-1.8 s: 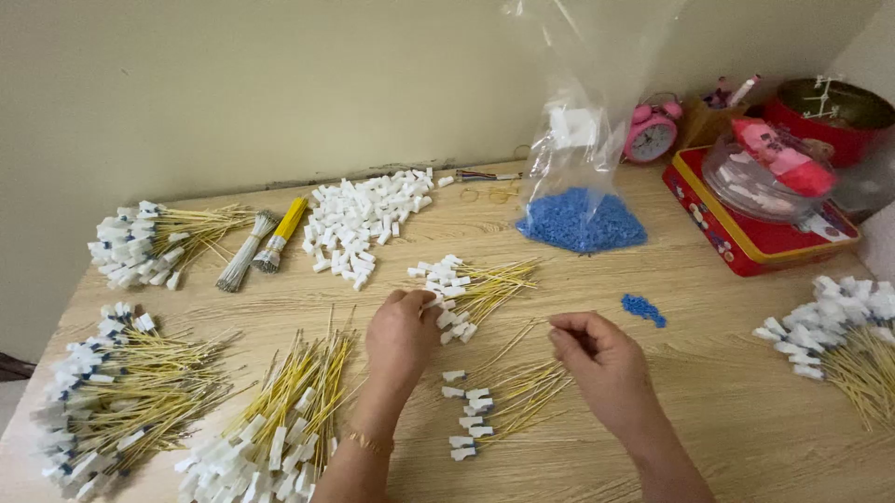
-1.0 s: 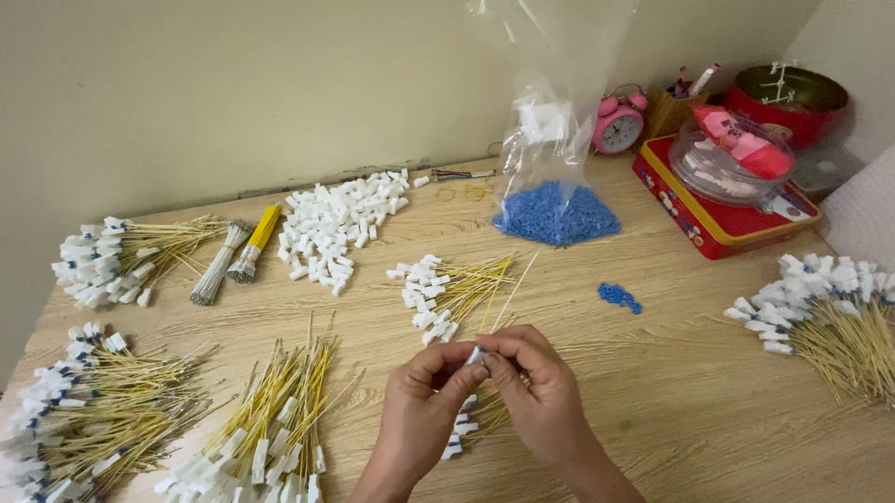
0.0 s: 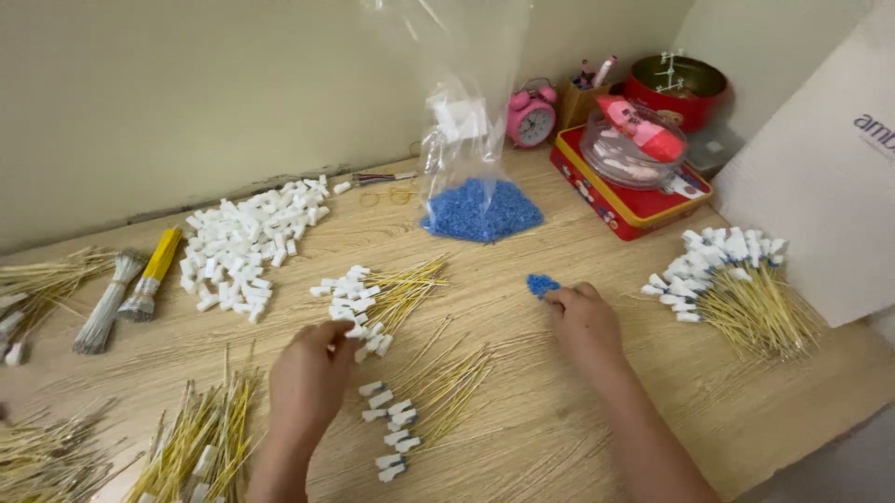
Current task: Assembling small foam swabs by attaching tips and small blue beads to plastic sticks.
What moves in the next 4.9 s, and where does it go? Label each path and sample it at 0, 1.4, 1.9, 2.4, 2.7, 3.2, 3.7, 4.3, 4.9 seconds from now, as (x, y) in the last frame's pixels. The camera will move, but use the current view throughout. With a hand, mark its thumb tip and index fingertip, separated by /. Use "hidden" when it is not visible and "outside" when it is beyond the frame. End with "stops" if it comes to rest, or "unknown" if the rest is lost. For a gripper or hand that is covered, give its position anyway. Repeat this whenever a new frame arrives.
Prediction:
white-tipped yellow swab: hidden (440, 320) (438, 335) (439, 341) (409, 374) (406, 365) hidden hidden hidden
white-tipped yellow swab: hidden hidden hidden hidden hidden hidden hidden (359, 312) (419, 344)
small blue bead: hidden (440, 358) (427, 365) (419, 374) hidden hidden hidden hidden hidden
left hand: (357, 340)/(349, 329) (415, 376)/(417, 362) (423, 386)/(425, 369) (416, 383)/(421, 367) (405, 403)/(395, 374) (337, 338)/(329, 320) (341, 333)/(338, 321) (337, 338)/(333, 322) (398, 404)/(402, 384)
right hand: (556, 305)/(554, 294) (442, 368)/(440, 355) (436, 372)/(426, 362) (440, 386)/(425, 370) (546, 298)/(544, 287) (549, 304)/(548, 293) (543, 303)/(546, 297) (470, 345)/(467, 328) (406, 389)/(406, 382)

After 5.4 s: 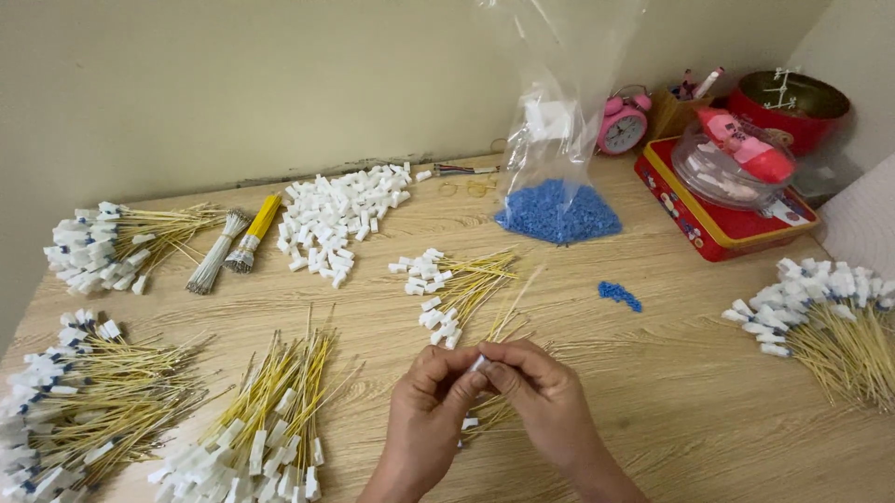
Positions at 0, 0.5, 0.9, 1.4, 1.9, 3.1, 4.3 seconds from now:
white-tipped yellow swab: (503, 324) (499, 345) (473, 350) hidden hidden hidden hidden
white-tipped yellow swab: hidden hidden hidden hidden hidden (444, 272) (491, 326)
left hand: (480, 381)/(483, 363) (480, 373)/(480, 357) (456, 374)/(450, 346) (430, 326)/(417, 309) (436, 326)/(426, 318) (425, 280)/(419, 272) (473, 360)/(475, 341)
right hand: (489, 373)/(479, 361) (521, 362)/(511, 341) (632, 308)/(630, 294) (610, 299)/(624, 302) (557, 323)/(547, 316) (509, 340)/(502, 328) (493, 361)/(482, 339)

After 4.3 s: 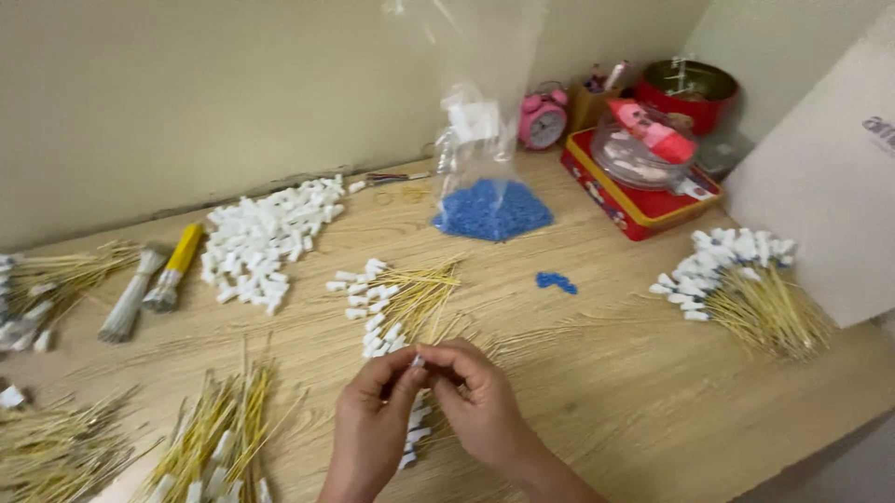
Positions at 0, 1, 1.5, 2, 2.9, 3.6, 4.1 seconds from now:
white-tipped yellow swab: hidden hidden hidden hidden (430, 317) (432, 316) (429, 346)
left hand: (419, 373)/(419, 353) (331, 297)/(344, 275) (386, 296)/(378, 293) (381, 303)/(380, 292) (426, 362)/(423, 345) (430, 365)/(427, 348) (421, 369)/(421, 356)
right hand: (438, 371)/(424, 350) (533, 298)/(543, 299) (496, 310)/(495, 299) (450, 323)/(444, 314) (437, 355)/(422, 340) (444, 359)/(427, 344) (464, 356)/(449, 341)

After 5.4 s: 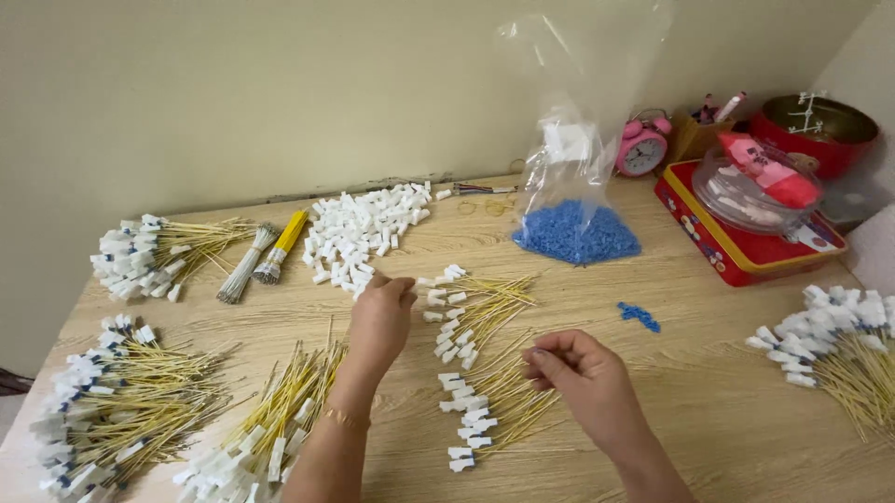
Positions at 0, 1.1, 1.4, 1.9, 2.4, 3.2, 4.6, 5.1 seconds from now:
white-tipped yellow swab: (450, 284) (534, 338) (494, 372) hidden hidden hidden hidden hidden
left hand: (412, 292)/(412, 283) (500, 383)/(502, 366) (480, 398)/(475, 374) (431, 289)/(429, 271) (444, 290)/(441, 278) (495, 377)/(501, 357) (504, 388)/(508, 369) (502, 384)/(508, 367)
right hand: (541, 354)/(535, 349) (521, 384)/(513, 370) (632, 330)/(632, 319) (627, 306)/(635, 307) (608, 309)/(607, 306) (522, 365)/(514, 352) (520, 377)/(511, 367) (517, 387)/(508, 363)

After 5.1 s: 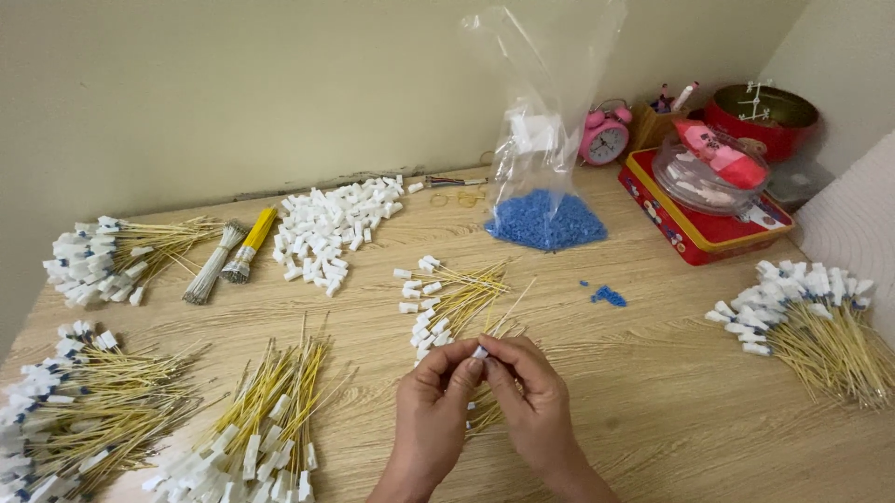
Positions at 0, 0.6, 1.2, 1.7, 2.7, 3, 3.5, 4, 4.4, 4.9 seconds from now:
white-tipped yellow swab: (501, 321) (455, 335) hidden hidden hidden hidden hidden hidden hidden hidden
white-tipped yellow swab: hidden hidden hidden (452, 273) (493, 312) (495, 316) (458, 345) hidden hidden hidden
white-tipped yellow swab: hidden hidden hidden hidden hidden hidden hidden hidden (455, 280) (500, 300)
left hand: (476, 364)/(481, 348) (437, 353)/(439, 336) (423, 268)/(434, 256) (424, 272)/(426, 266) (475, 355)/(477, 340) (472, 353)/(477, 339) (441, 357)/(443, 340) (434, 293)/(427, 288) (435, 289)/(428, 283) (476, 347)/(477, 327)
right hand: (489, 365)/(480, 343) (588, 283)/(593, 276) (574, 289)/(582, 286) (522, 314)/(516, 304) (484, 354)/(477, 331) (483, 362)/(473, 340) (595, 301)/(601, 293) (588, 299)/(599, 301) (576, 307)/(586, 311) (480, 335)/(476, 326)

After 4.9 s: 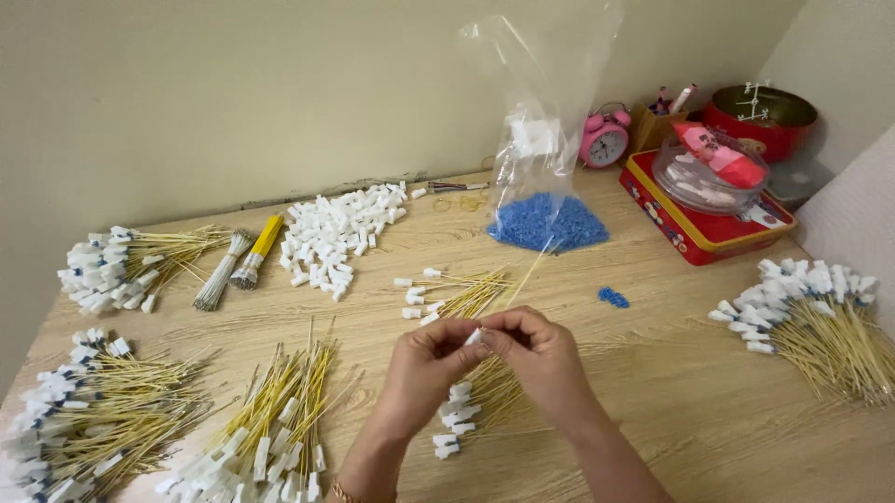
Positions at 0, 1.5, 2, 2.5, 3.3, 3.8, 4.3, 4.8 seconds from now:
white-tipped yellow swab: hidden hidden (461, 258) (505, 303) (505, 307) (477, 360) hidden hidden
left hand: (483, 348)/(483, 329) (428, 275)/(434, 262) (442, 283)/(435, 261) (490, 354)/(482, 333) (490, 352)/(483, 330) (466, 388)/(464, 359) (402, 285)/(405, 270) (409, 280)/(407, 277)
right hand: (487, 337)/(483, 328) (599, 290)/(609, 292) (530, 301)/(528, 293) (489, 337)/(481, 329) (499, 361)/(483, 335) (597, 310)/(598, 299) (594, 289)/(607, 294) (521, 308)/(521, 303)

